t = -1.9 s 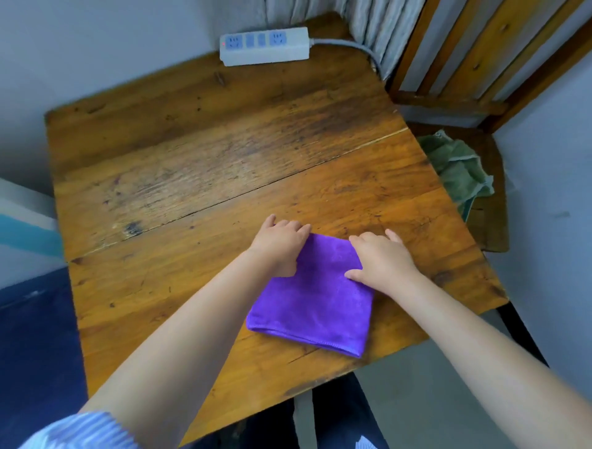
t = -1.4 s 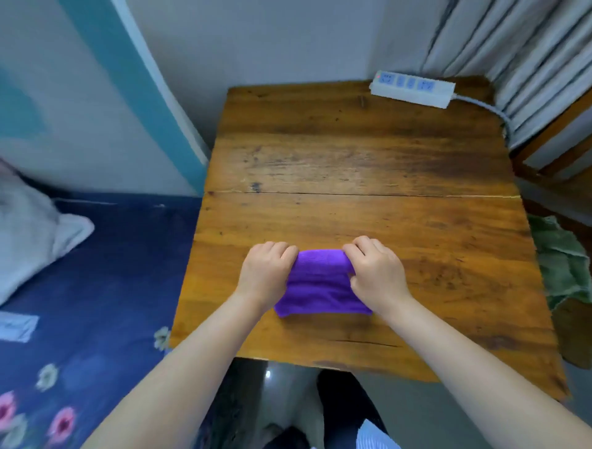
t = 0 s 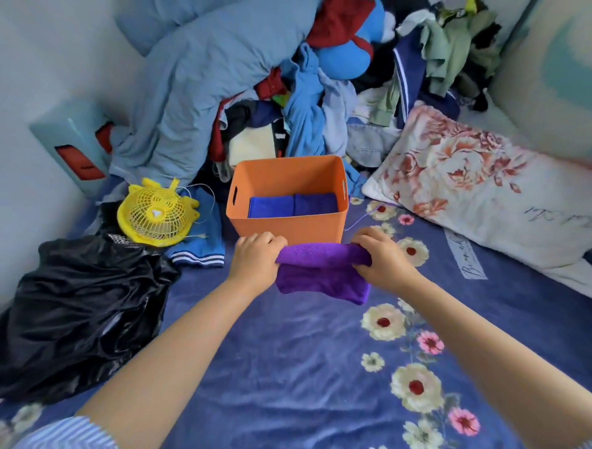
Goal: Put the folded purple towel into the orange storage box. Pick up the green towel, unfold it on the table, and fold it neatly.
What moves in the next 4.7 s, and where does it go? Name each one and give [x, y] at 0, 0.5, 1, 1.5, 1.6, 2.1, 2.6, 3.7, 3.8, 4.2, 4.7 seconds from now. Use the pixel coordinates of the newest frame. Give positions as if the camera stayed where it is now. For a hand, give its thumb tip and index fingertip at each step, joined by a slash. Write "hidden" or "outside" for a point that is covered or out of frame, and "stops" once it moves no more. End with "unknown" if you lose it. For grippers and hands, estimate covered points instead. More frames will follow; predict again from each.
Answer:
purple towel: [324, 270] [303, 169] [305, 187] [314, 216] [314, 218] [312, 216] [309, 176] hidden hidden hidden hidden
left hand: [276, 252]/[283, 239] [268, 164]/[263, 149] [280, 174]/[273, 171] [298, 201]/[288, 195] [302, 208]/[294, 197] [299, 203]/[296, 192] [293, 126]/[292, 124] unknown
right hand: [360, 265]/[351, 244] [331, 166]/[330, 145] [324, 171]/[325, 173] [330, 198]/[333, 184] [328, 203]/[331, 190] [320, 203]/[327, 190] [337, 116]/[338, 111] unknown

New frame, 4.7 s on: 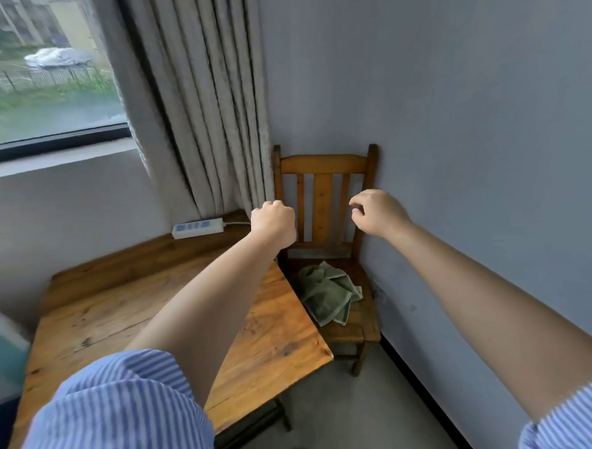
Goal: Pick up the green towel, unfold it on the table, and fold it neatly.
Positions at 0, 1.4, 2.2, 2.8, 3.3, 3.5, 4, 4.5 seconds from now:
green towel: [327, 292] [322, 290] [281, 190] [126, 297] [166, 356] [168, 360] [187, 365] [170, 363]
left hand: [286, 225]/[285, 217] [309, 284]/[305, 291] [254, 178]/[254, 179] [106, 295]/[103, 298] [134, 419]/[122, 436] [124, 371]/[115, 390] [150, 353]/[148, 361] [115, 361]/[114, 369]
right hand: [356, 206]/[349, 200] [327, 273]/[324, 275] [289, 169]/[283, 169] [179, 249]/[171, 249] [223, 335]/[219, 337] [228, 343]/[224, 341] [211, 374]/[224, 378] [219, 364]/[211, 353]

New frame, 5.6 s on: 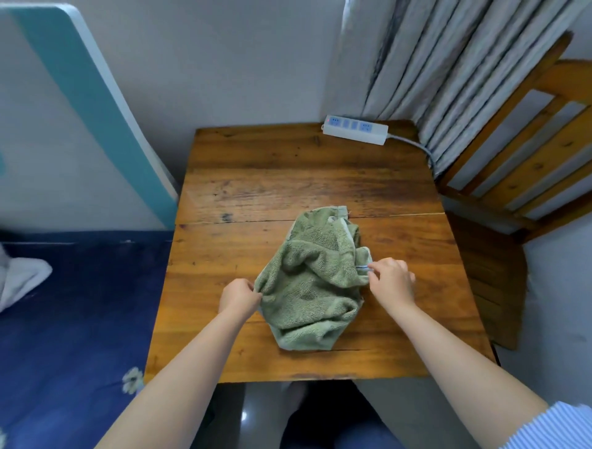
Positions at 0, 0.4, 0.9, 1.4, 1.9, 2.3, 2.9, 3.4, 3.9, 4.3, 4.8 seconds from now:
green towel: [313, 280] [310, 280] [320, 269] [283, 54] [296, 223] [303, 259] [305, 247] [302, 241] [306, 256] [306, 256] [307, 249]
left hand: [255, 295]/[253, 298] [249, 289]/[249, 287] [230, 226]/[237, 225] [171, 2]/outside [222, 277]/[219, 282] [229, 276]/[223, 277] [241, 198]/[241, 203] [231, 190]/[231, 189] [244, 221]/[243, 219] [242, 201]/[236, 204] [239, 199]/[237, 197]
right hand: [369, 267]/[367, 263] [360, 276]/[356, 280] [411, 207]/[404, 208] outside [389, 237]/[386, 251] [368, 257]/[372, 266] [333, 182]/[332, 189] [332, 174]/[333, 173] [356, 217]/[356, 218] [350, 194]/[349, 195] [353, 190]/[352, 191]

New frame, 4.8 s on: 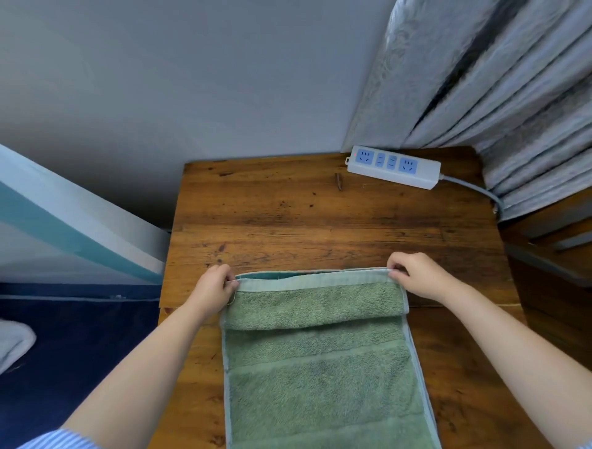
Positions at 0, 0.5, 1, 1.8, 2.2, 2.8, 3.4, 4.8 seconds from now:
green towel: [324, 361] [324, 410] outside [360, 426] [337, 339] [336, 373] [337, 384] [340, 372]
left hand: [236, 280]/[232, 285] [187, 306]/[199, 294] outside/[18, 337] outside [194, 402]/[202, 379] outside [286, 387]/[289, 368] [261, 274]/[259, 263]
right hand: [388, 272]/[388, 275] [436, 286]/[417, 279] outside outside [509, 369]/[487, 352] outside [380, 398]/[374, 381] [393, 269]/[387, 248]

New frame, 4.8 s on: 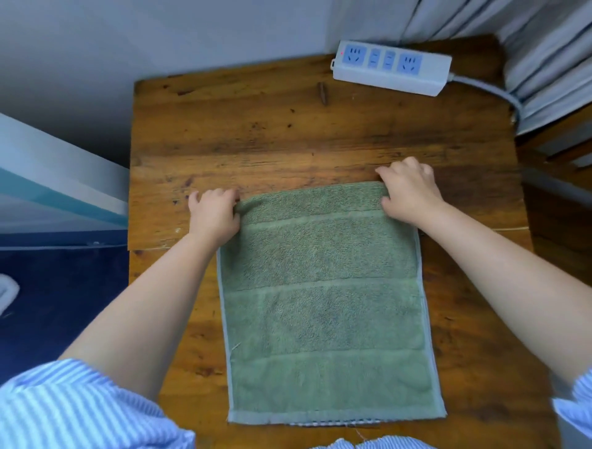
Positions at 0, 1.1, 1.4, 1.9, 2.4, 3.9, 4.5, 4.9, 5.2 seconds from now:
green towel: [326, 304] [331, 371] [330, 355] [332, 355] [332, 355] [425, 355] [420, 361] stops
left hand: [235, 208]/[233, 196] outside outside [272, 336]/[248, 304] [325, 341]/[317, 305] [361, 361]/[358, 364] [376, 360]/[381, 338] [398, 320]/[386, 279] [367, 307]/[362, 266]
right hand: [385, 194]/[379, 171] [464, 435]/[448, 435] [450, 431]/[439, 430] [318, 335]/[316, 302] [418, 402]/[457, 379] [499, 413]/[487, 404] [484, 401]/[468, 381] [446, 327]/[465, 295] [470, 322]/[493, 288]

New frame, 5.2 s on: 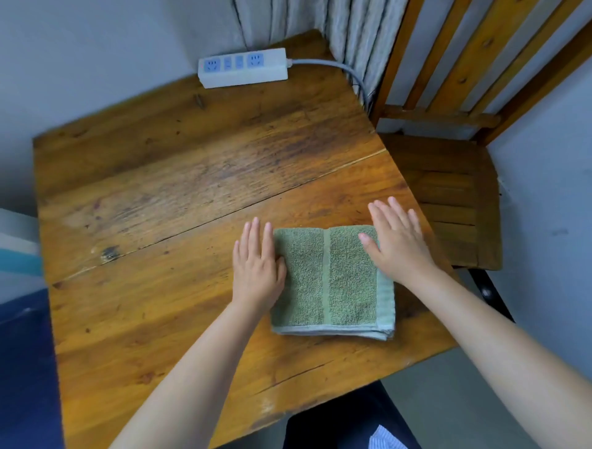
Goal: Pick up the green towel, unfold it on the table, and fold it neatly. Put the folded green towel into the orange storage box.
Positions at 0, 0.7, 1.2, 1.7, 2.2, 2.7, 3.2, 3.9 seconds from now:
green towel: [333, 280] [199, 262] hidden hidden hidden hidden hidden outside
left hand: [279, 254]/[263, 220] [158, 284]/[142, 280] unknown
right hand: [360, 231]/[370, 200] [253, 206]/[241, 202] unknown

